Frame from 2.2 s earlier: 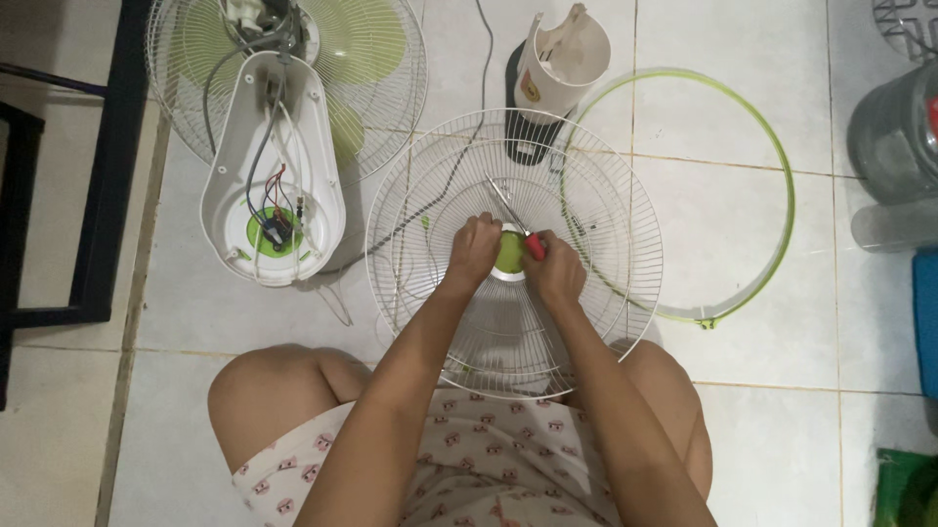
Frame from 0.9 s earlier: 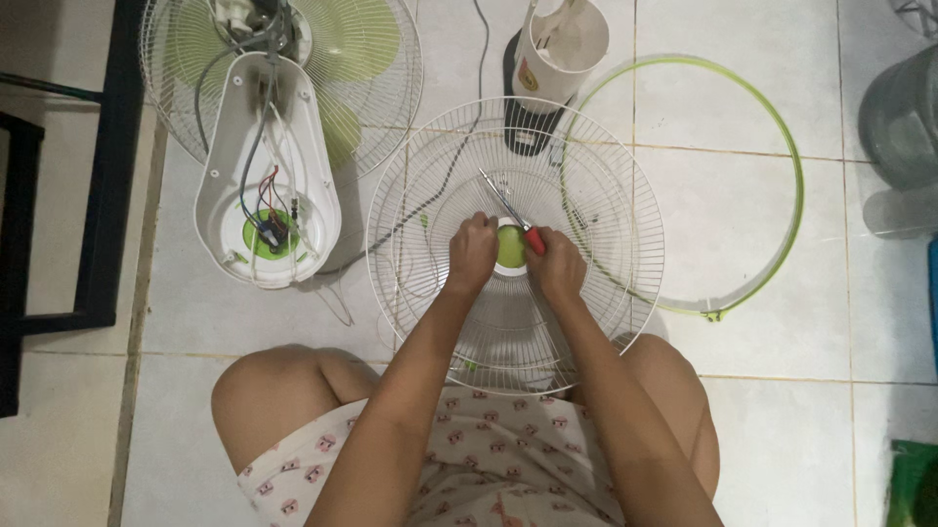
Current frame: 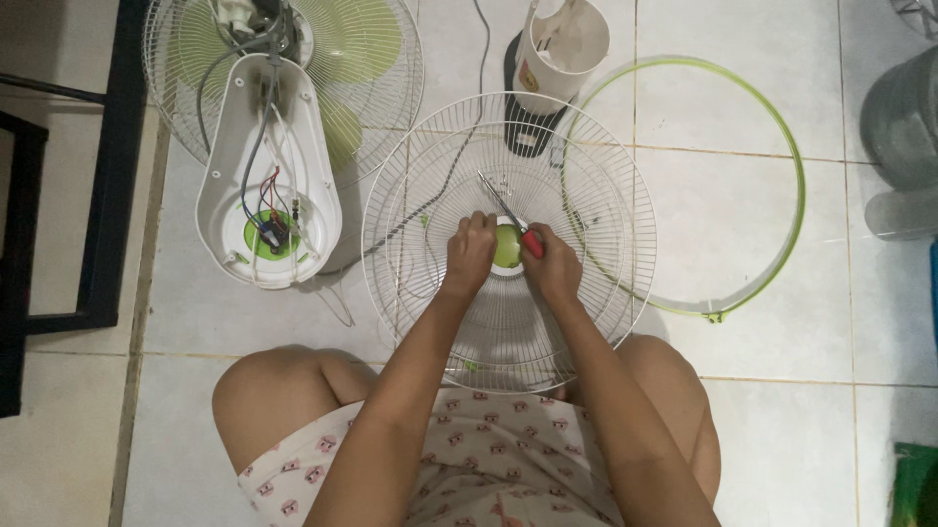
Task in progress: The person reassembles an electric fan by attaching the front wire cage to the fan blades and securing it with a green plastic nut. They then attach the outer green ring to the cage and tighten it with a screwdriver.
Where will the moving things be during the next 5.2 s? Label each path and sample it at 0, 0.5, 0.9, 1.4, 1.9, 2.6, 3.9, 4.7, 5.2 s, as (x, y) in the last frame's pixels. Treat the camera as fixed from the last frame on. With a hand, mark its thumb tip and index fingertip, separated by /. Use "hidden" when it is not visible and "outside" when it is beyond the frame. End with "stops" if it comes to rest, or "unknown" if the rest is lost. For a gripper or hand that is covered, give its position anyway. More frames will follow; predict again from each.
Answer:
red-handled screwdriver: (517, 222) (514, 221) (509, 221) (505, 221) (519, 215) (545, 235) (655, 242) stops
left hand: (485, 235)/(488, 225) (487, 232)/(488, 222) (485, 225)/(486, 214) (488, 225)/(487, 217) (484, 232)/(487, 210) (485, 236)/(489, 208) (379, 265)/(353, 261) (396, 207)/(439, 211) (415, 204)/(452, 199)
right hand: (524, 247)/(531, 227) (521, 247)/(528, 228) (520, 245)/(525, 225) (519, 248)/(524, 226) (518, 264)/(533, 223) (541, 246)/(553, 221) (519, 245)/(521, 216) (524, 240)/(524, 222) (523, 227)/(524, 216)

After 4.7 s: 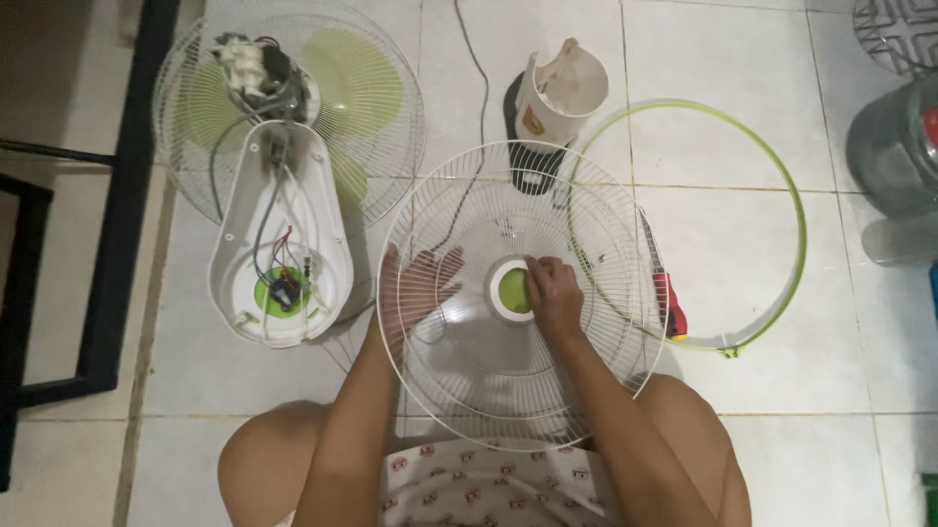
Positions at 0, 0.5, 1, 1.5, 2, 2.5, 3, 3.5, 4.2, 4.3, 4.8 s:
left hand: (402, 248)/(445, 249) (421, 244)/(457, 237) (406, 277)/(399, 245) (408, 269)/(408, 229) (412, 259)/(412, 224) (409, 250)/(412, 219) (395, 262)/(406, 225) (395, 264)/(410, 229) (390, 270)/(398, 229) (402, 266)/(391, 226) (514, 341)/(506, 304)
right hand: (530, 275)/(530, 257) (528, 262)/(529, 251) (537, 267)/(537, 260) (541, 279)/(539, 263) (534, 279)/(536, 276) (530, 276)/(533, 275) (529, 286)/(529, 276) (531, 326)/(526, 315) (524, 327)/(526, 320) (523, 328)/(524, 324) (521, 328)/(523, 311)

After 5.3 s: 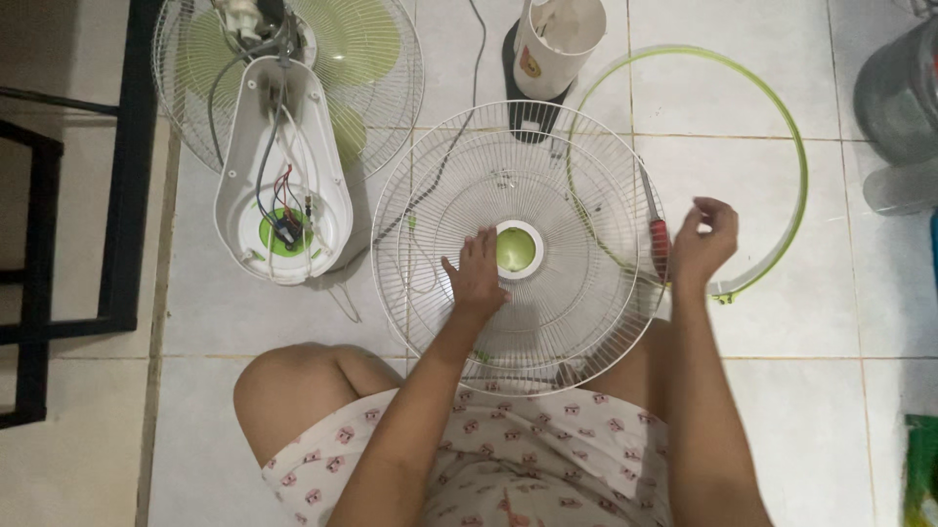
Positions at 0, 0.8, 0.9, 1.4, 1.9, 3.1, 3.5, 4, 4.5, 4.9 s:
left hand: (510, 299)/(493, 229) (520, 286)/(492, 224) (520, 287)/(493, 225) (515, 287)/(498, 225) (514, 289)/(498, 226) (514, 287)/(498, 224) (523, 281)/(508, 261) (518, 272)/(512, 267) (513, 265)/(512, 258) (514, 266)/(509, 259)
right hand: (686, 214)/(692, 206) (646, 246)/(646, 233) (650, 251)/(648, 235) (652, 262)/(651, 247) (650, 263)/(648, 246) (647, 258)/(648, 240) (645, 258)/(646, 240) (646, 256)/(647, 239) (644, 260)/(645, 247) (643, 260)/(648, 240)

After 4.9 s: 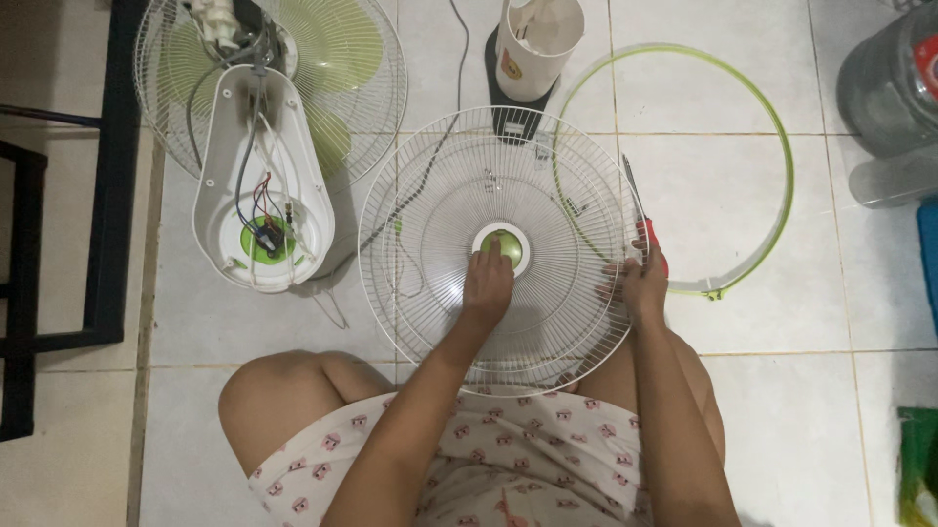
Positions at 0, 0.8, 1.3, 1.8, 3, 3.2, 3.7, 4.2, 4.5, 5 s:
left hand: (505, 270)/(500, 262) (520, 283)/(494, 242) (494, 270)/(495, 253) (498, 287)/(497, 260) (497, 275)/(501, 267) (496, 272)/(500, 264) (492, 277)/(497, 268) (497, 280)/(492, 262) (495, 271)/(494, 242) (491, 260)/(496, 233)
right hand: (632, 260)/(636, 240) (629, 259)/(631, 240) (631, 259)/(638, 235) (630, 258)/(636, 237) (629, 255)/(617, 261) (628, 256)/(618, 263) (624, 249)/(616, 252) stops

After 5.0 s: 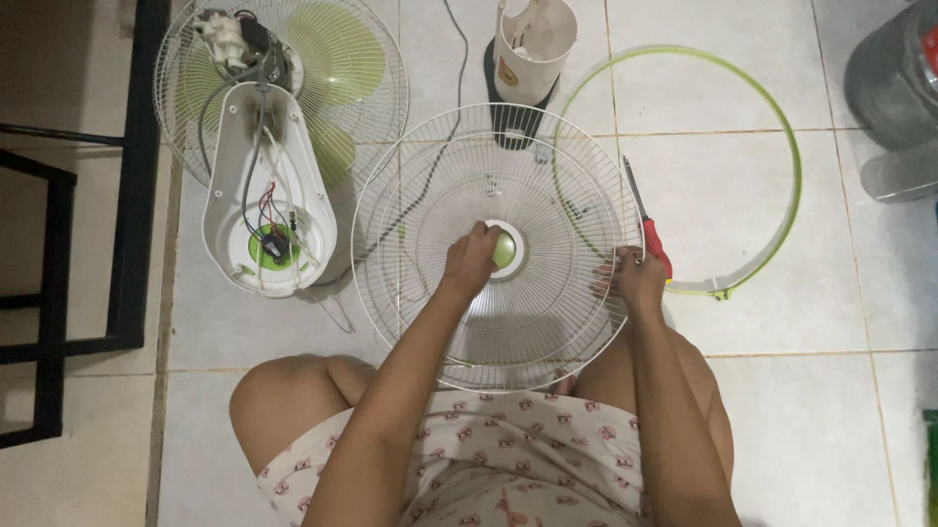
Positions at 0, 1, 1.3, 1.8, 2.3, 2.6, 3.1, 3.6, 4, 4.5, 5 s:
left hand: (490, 263)/(494, 236) (497, 253)/(498, 237) (493, 294)/(503, 233) (495, 292)/(503, 231) (493, 293)/(501, 236) (491, 293)/(497, 240) (492, 280)/(494, 236) (497, 284)/(497, 231) (498, 282)/(498, 232) (490, 254)/(491, 233) (491, 240)/(493, 233)
right hand: (622, 249)/(615, 254) (630, 255)/(621, 258) (626, 257)/(618, 261) (627, 256)/(621, 260) (629, 261)/(625, 263) (628, 263)/(622, 267) (622, 253)/(616, 255) (624, 251)/(616, 255) (628, 231)/(620, 235) (626, 233)/(618, 240) (623, 238)/(616, 246)

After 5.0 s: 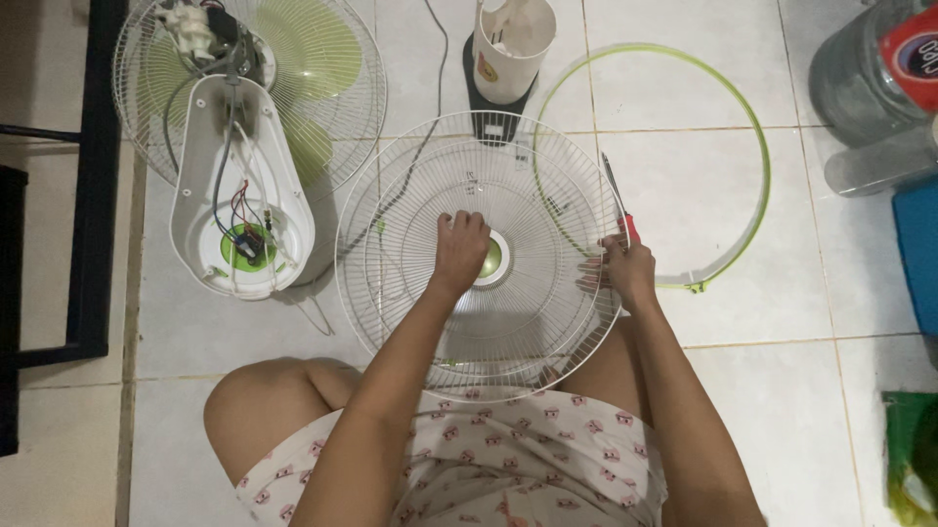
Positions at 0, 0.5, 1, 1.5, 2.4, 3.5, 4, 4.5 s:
right hand: (609, 238)/(602, 246) (608, 242)/(600, 245) (610, 239)/(603, 244) (609, 243)/(604, 247) (610, 246)/(606, 250) (611, 255)/(604, 257) (610, 260)/(604, 263) (576, 264)/(586, 235)

